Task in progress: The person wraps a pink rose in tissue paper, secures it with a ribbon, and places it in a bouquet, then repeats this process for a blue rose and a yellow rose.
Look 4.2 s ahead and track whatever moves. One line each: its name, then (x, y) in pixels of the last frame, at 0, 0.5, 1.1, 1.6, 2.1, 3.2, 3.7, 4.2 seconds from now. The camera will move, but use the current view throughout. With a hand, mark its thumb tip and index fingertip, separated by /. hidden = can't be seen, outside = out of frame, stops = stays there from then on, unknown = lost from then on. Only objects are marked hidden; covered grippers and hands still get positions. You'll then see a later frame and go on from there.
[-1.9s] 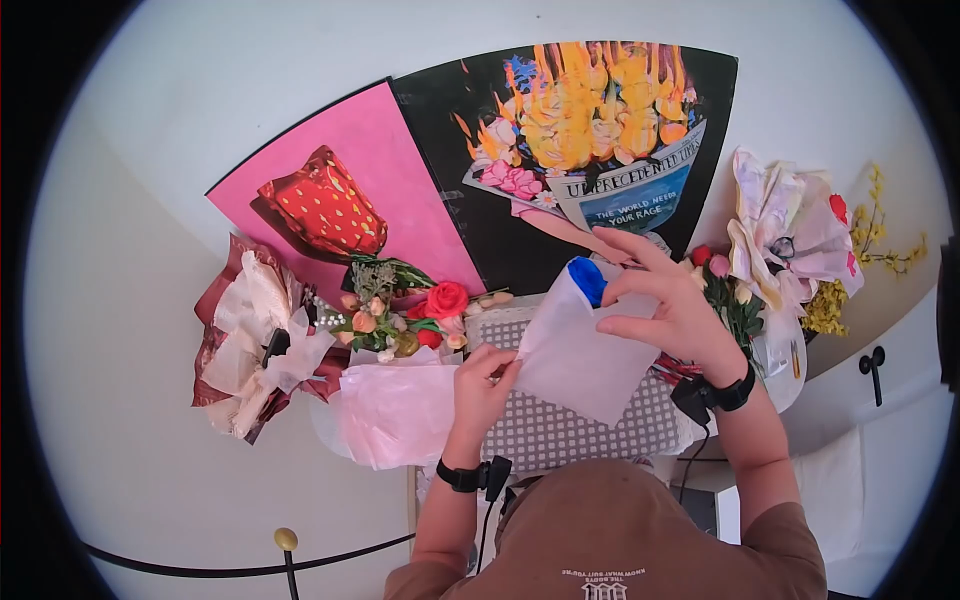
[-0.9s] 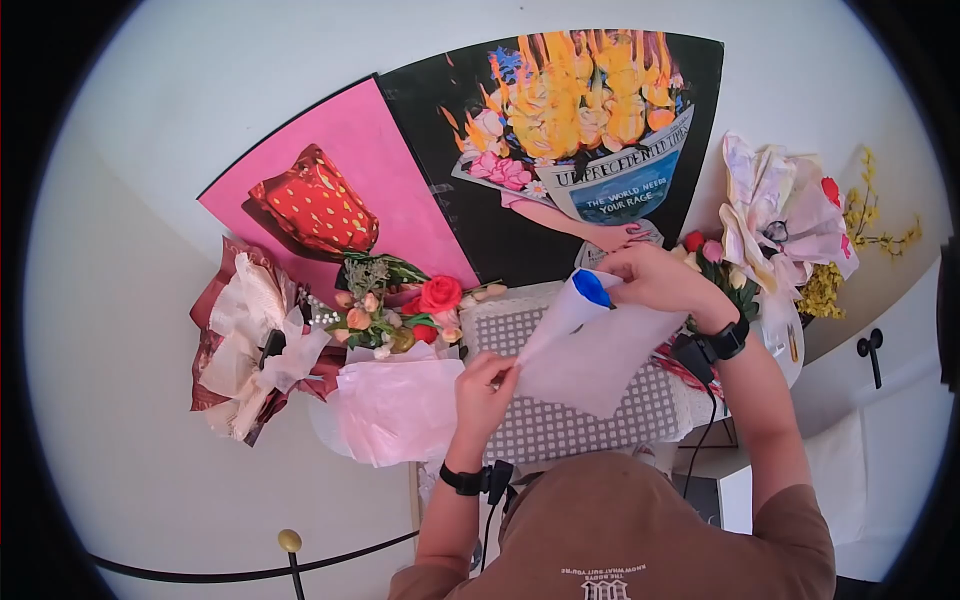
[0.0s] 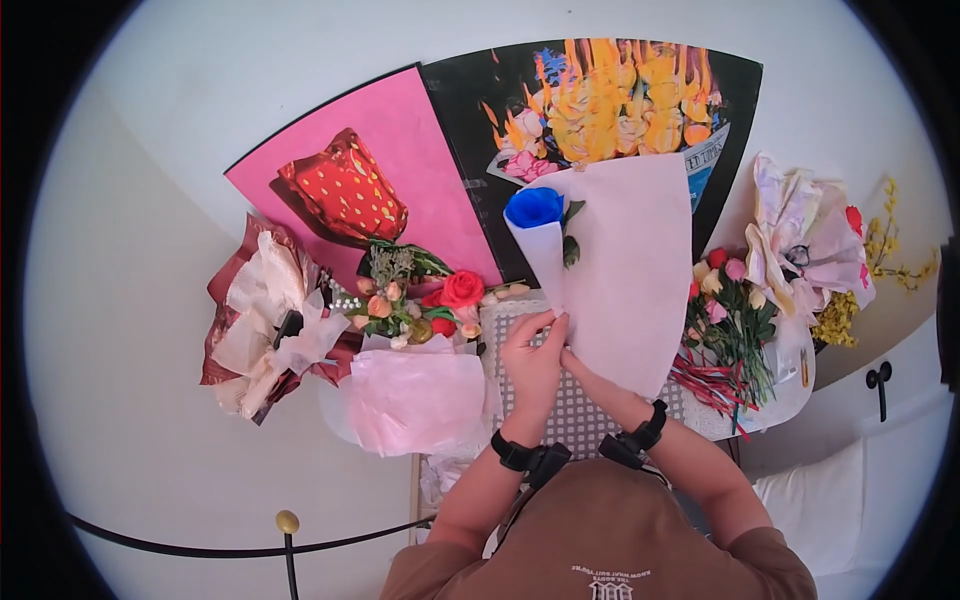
blue rose: (534, 208) (515, 210) (530, 210) (549, 211) (566, 229) (522, 219) (526, 210) (550, 204)
pale pink tissue paper sheet: (615, 262) (600, 249) (595, 246) (603, 253) (605, 268) (572, 264) (583, 248) (603, 259)
left hand: (563, 320)/(558, 314) (566, 322)/(561, 315) (568, 331)/(566, 326) (571, 332)/(566, 330) (571, 339)/(567, 340) (544, 336)/(540, 338) (566, 325)/(561, 328) (569, 343)/(571, 336)
right hand: (555, 352)/(563, 325) (573, 333)/(574, 320) (577, 342)/(578, 323) (578, 348)/(579, 329) (575, 351)/(570, 342) (613, 317)/(607, 290) (573, 341)/(574, 337) (574, 359)/(570, 352)

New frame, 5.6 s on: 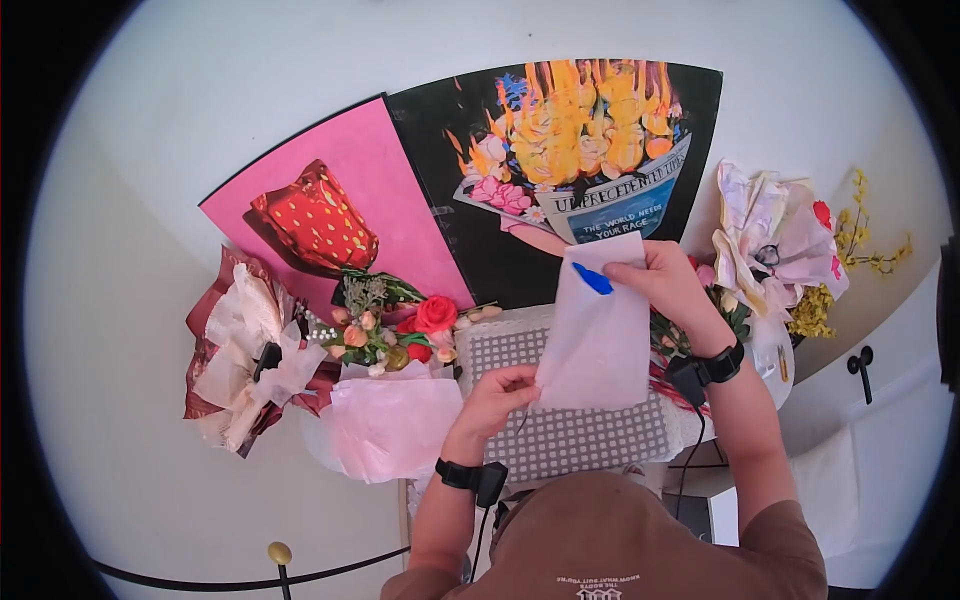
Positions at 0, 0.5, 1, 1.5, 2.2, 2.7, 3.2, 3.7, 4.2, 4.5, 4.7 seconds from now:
blue rose: (593, 279) (586, 280) (589, 297) (592, 314) (543, 258) (506, 216) (504, 232) (501, 233) (485, 269) (518, 246) (490, 255)
pale pink tissue paper sheet: (597, 330) (582, 321) (589, 337) (595, 350) (566, 296) (547, 255) (548, 257) (548, 262) (529, 282) (544, 280) (531, 286)
left hand: (537, 393)/(545, 377) (529, 385)/(533, 371) (533, 392)/(539, 371) (533, 409)/(541, 390) (526, 372)/(528, 362) (536, 344)/(537, 332) (543, 345)/(540, 334) (549, 350)/(548, 337) (556, 358)/(553, 346) (547, 365)/(552, 352) (538, 373)/(544, 357)
right hand: (610, 273)/(601, 260) (615, 297)/(614, 286) (614, 306)/(618, 304) (625, 269)/(621, 258) (581, 331)/(577, 308) (568, 363)/(565, 331) (549, 360)/(554, 342) (562, 359)/(562, 343) (558, 366)/(560, 352) (555, 372)/(554, 357) (565, 371)/(560, 354)

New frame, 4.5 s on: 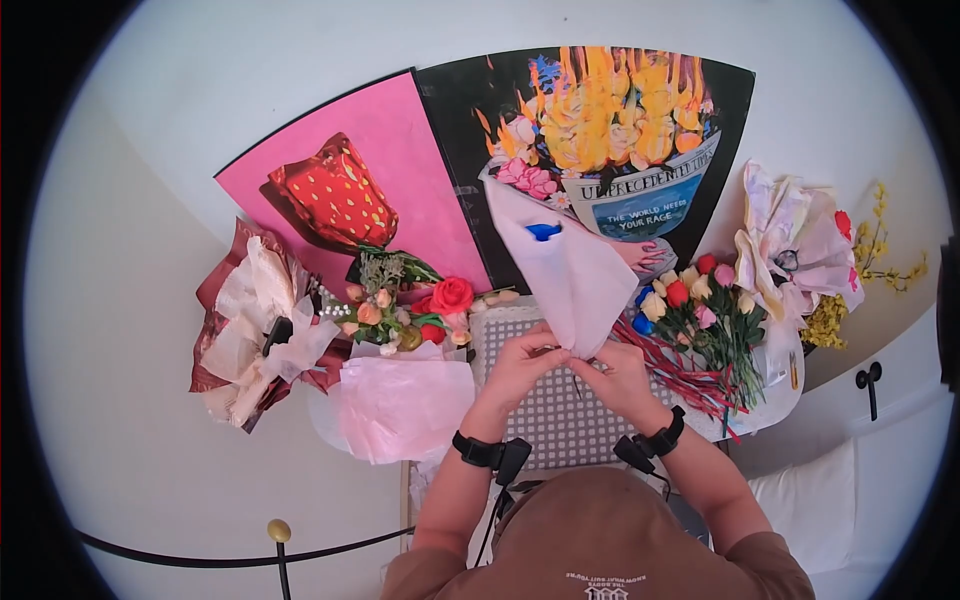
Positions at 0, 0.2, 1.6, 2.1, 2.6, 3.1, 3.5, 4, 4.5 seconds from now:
blue rose: (543, 231) (514, 238) (585, 309) (600, 326) hidden hidden hidden hidden hidden
pale pink tissue paper sheet: (567, 267) (554, 272) (585, 333) (598, 352) (551, 259) (547, 254) (558, 261) (582, 290) (596, 298)
left hand: (565, 354)/(571, 340) (555, 361)/(562, 345) (545, 380)/(550, 374) (550, 403)/(556, 402) (551, 339)/(557, 333) (560, 336)/(560, 330) (553, 356)/(565, 344) (565, 383)/(576, 371) (569, 378)/(570, 369)
right hand: (573, 361)/(573, 346) (583, 360)/(579, 343) (649, 268)/(644, 255) (620, 278)/(621, 281) (571, 372)/(569, 332) (570, 352)/(577, 352) (563, 372)/(562, 380) (619, 297)/(604, 294) (615, 310)/(608, 298)

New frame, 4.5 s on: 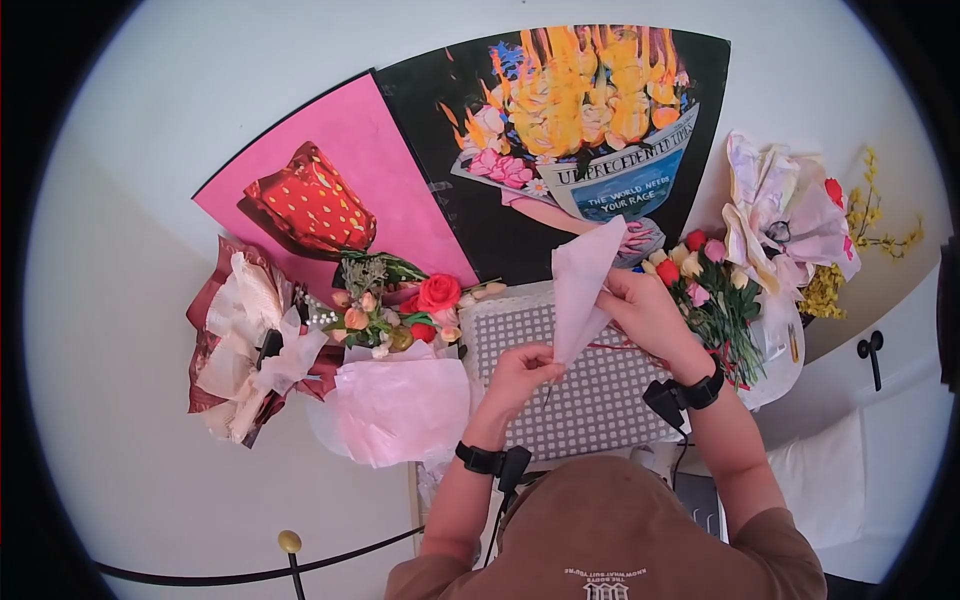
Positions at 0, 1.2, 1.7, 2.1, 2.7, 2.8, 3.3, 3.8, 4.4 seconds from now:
blue rose: hidden (561, 229) (547, 234) (489, 283) (496, 298) (512, 298) (513, 291) (604, 286) (634, 284)
pale pink tissue paper sheet: (581, 285) (576, 257) (553, 261) (493, 300) (502, 315) (516, 315) (526, 308) (608, 303) (631, 293)
thin red ribbon: hidden hidden hidden (645, 352) (677, 320) (684, 304) (650, 323) (612, 344) (551, 375)
left hand: (560, 368)/(560, 359) (561, 353)/(559, 345) (553, 360)/(559, 361) (505, 378)/(506, 377) (497, 396)/(498, 398) (507, 394)/(508, 394) (551, 394)/(554, 393) (586, 389)/(592, 383) (571, 376)/(569, 374)
right hand: (600, 296)/(592, 284) (565, 338)/(587, 288) (586, 346)/(587, 312) (663, 367)/(664, 360) (678, 316)/(678, 313) (684, 305)/(682, 299) (652, 312)/(650, 310) (597, 352)/(589, 352) (579, 371)/(568, 367)

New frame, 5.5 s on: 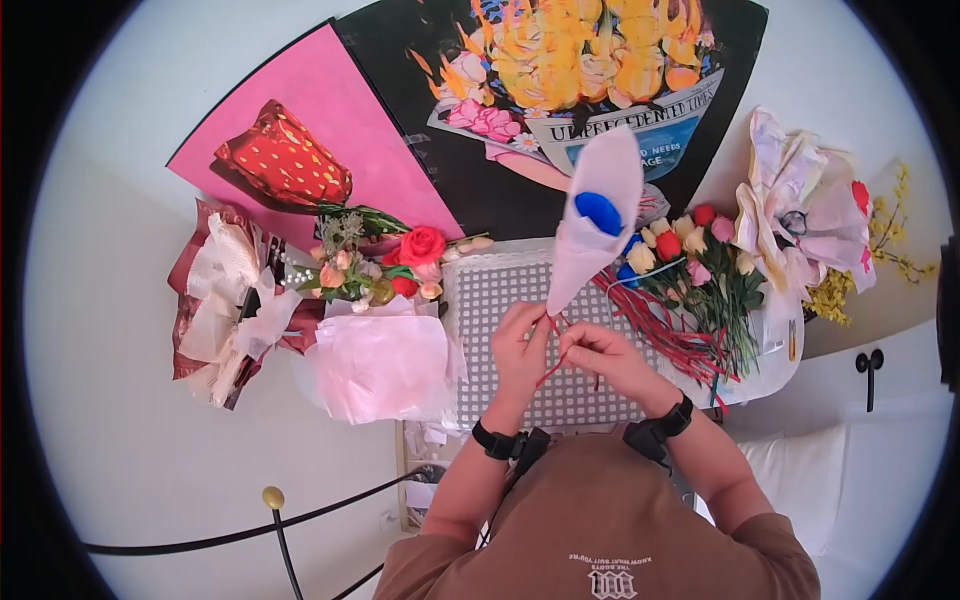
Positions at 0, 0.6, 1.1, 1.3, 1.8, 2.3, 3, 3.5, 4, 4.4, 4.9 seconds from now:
blue rose: (598, 213) (653, 250) (620, 253) (567, 220) (589, 205) (607, 202) (630, 198) (595, 196) (548, 198) (585, 196) (484, 174)
pale pink tissue paper sheet: (595, 222) (633, 252) (603, 251) (564, 227) (579, 225) (570, 234) (621, 220) (602, 219) (563, 217) (582, 209) (514, 198)
thin red ribbon: (562, 345) (553, 349) (519, 363) (514, 359) (544, 340) (539, 347) (583, 330) (588, 339) (560, 335) (558, 317) (525, 323)
left hand: (546, 318)/(549, 306) (531, 325)/(537, 310) (506, 330)/(512, 314) (500, 329)/(502, 315) (512, 333)/(510, 321) (540, 340)/(540, 330) (570, 327)/(573, 316) (580, 331)/(592, 319) (559, 329)/(571, 317) (537, 311)/(541, 298) (546, 316)/(556, 301)
right hand: (571, 352)/(562, 354) (548, 359)/(536, 355) (516, 370)/(520, 376) (514, 380)/(517, 388) (575, 362)/(577, 351) (555, 360)/(546, 350) (605, 334)/(601, 314) (607, 335)/(610, 326) (585, 340)/(580, 309) (574, 369)/(576, 362) (559, 409)/(562, 393)

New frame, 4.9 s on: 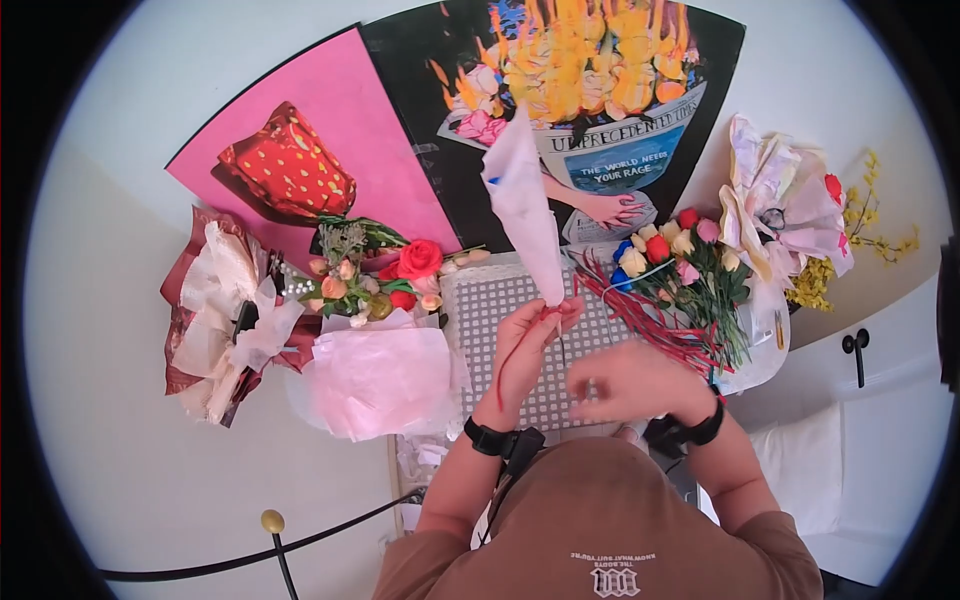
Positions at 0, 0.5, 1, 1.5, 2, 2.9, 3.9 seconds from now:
blue rose: (495, 180) (560, 175) (633, 173) (607, 161) (581, 149) (648, 175) (643, 196)
pale pink tissue paper sheet: (523, 202) (523, 199) (624, 200) (666, 234) (588, 184) (644, 209) (636, 221)
thin red ribbon: (537, 321) (556, 316) (553, 328) (529, 296) (578, 301) (596, 326) (570, 299)
left hand: (557, 313)/(566, 298) (558, 320)/(574, 308) (580, 320)/(584, 309) (557, 324)/(557, 321) (578, 306)/(590, 296) (582, 293)/(602, 309) (569, 287)/(571, 290)
right hand: (580, 398)/(580, 383) (615, 304)/(606, 313) (586, 325)/(577, 305) (553, 319)/(548, 307) (603, 321)/(596, 281) (608, 324)/(605, 305) (579, 326)/(581, 302)

